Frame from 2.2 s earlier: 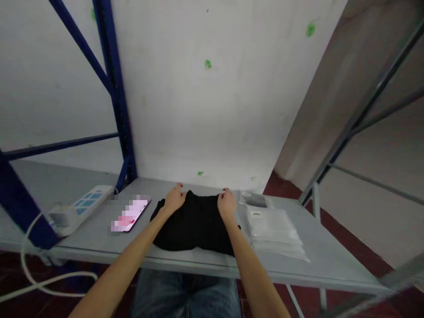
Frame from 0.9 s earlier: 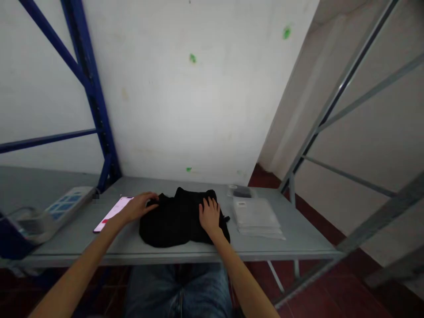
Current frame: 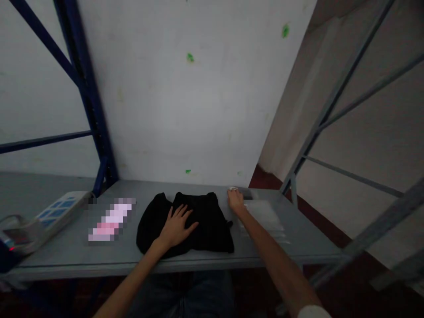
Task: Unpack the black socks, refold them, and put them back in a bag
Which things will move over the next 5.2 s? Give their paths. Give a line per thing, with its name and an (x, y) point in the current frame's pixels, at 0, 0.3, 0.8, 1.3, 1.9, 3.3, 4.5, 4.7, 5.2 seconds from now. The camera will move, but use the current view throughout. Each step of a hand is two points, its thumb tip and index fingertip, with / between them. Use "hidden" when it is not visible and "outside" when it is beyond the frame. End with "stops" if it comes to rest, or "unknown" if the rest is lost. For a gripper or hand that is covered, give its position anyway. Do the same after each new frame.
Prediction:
translucent plastic bag: (244, 194) (243, 193) (200, 183) (184, 200) (192, 205) (185, 199) (187, 209) (178, 214) (180, 211)
left hand: (197, 223)/(194, 211) (196, 223)/(193, 209) (186, 205)/(181, 189) (182, 210)/(185, 209) (176, 211)/(178, 209) (156, 199)/(157, 203) (178, 209)/(175, 195) (203, 222)/(206, 214) (198, 222)/(204, 220)
right hand: (230, 197)/(228, 194) (229, 188)/(227, 187) (209, 179)/(203, 176) (188, 208)/(185, 208) (213, 208)/(207, 206) (210, 215)/(203, 203) (210, 212)/(208, 211) (207, 215)/(202, 216) (207, 217)/(202, 219)

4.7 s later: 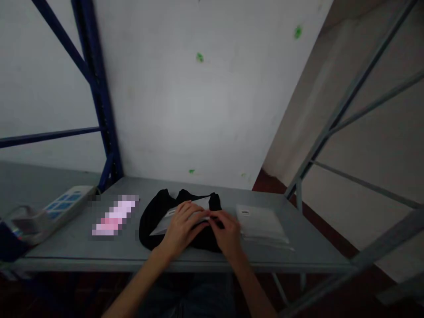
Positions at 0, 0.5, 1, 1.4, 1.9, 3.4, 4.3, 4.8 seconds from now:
translucent plastic bag: (182, 213) (183, 211) (222, 203) (262, 214) (258, 215) stops
left hand: (206, 222)/(210, 214) (201, 223)/(207, 220) (183, 213)/(185, 212) (188, 225)/(191, 217) (192, 221)/(196, 213) (181, 220)/(182, 210) (154, 204)/(150, 192) (161, 209)/(163, 205)
right hand: (210, 216)/(205, 216) (210, 218)/(205, 220) (250, 207)/(249, 208) (286, 227)/(287, 227) (266, 220)/(262, 217) (218, 212)/(220, 208) stops

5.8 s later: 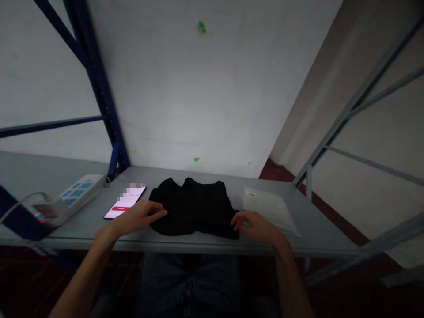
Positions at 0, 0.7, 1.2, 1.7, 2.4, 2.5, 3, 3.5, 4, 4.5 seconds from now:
left hand: (167, 213)/(163, 221) (172, 205)/(172, 207) (160, 201)/(167, 194) (165, 181)/(169, 175) (188, 183)/(192, 181) (187, 184)/(192, 181) (184, 179)/(187, 178) (196, 178)/(200, 176) (193, 189)/(194, 183) (189, 186)/(190, 180)
right hand: (241, 227)/(232, 228) (225, 241)/(219, 232) (228, 214)/(223, 203) (229, 208)/(224, 204) (222, 182)/(220, 181) (219, 184)/(217, 183) (224, 181)/(223, 180) (213, 177)/(209, 171) (203, 193)/(204, 185) (209, 192)/(212, 184)

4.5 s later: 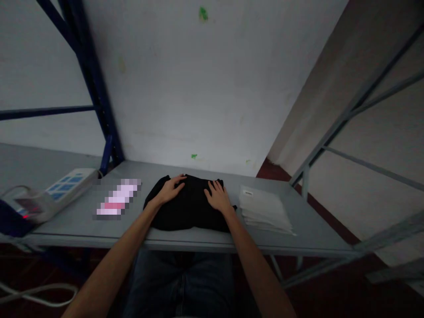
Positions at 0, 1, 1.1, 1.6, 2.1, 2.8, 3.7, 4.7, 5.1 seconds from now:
left hand: (185, 183)/(186, 177) (155, 181)/(150, 178) (158, 182)/(152, 178) (158, 181)/(150, 179) (156, 181)/(149, 178) (160, 185)/(159, 184) (158, 186)/(158, 185) (189, 209)/(194, 196) (190, 210)/(193, 196)
right hand: (206, 190)/(209, 182) (227, 198)/(222, 198) (229, 198)/(225, 197) (229, 199)/(224, 199) (229, 200)/(223, 199) (225, 201)/(219, 201) (223, 202)/(217, 200) (200, 207)/(203, 195) (199, 207)/(204, 195)

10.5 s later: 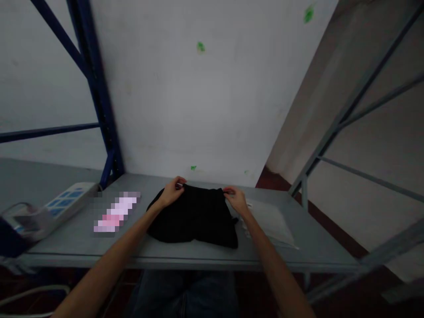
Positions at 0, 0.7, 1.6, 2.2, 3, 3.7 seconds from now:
left hand: (185, 188)/(185, 184) (167, 191)/(168, 187) (140, 218)/(153, 217) (147, 220)/(150, 218) (159, 200)/(153, 198) (159, 202)/(153, 200)
right hand: (224, 195)/(221, 190) (227, 216)/(217, 210) (232, 246)/(228, 242) (239, 240)/(233, 238) (228, 201)/(224, 197) (184, 226)/(185, 211)

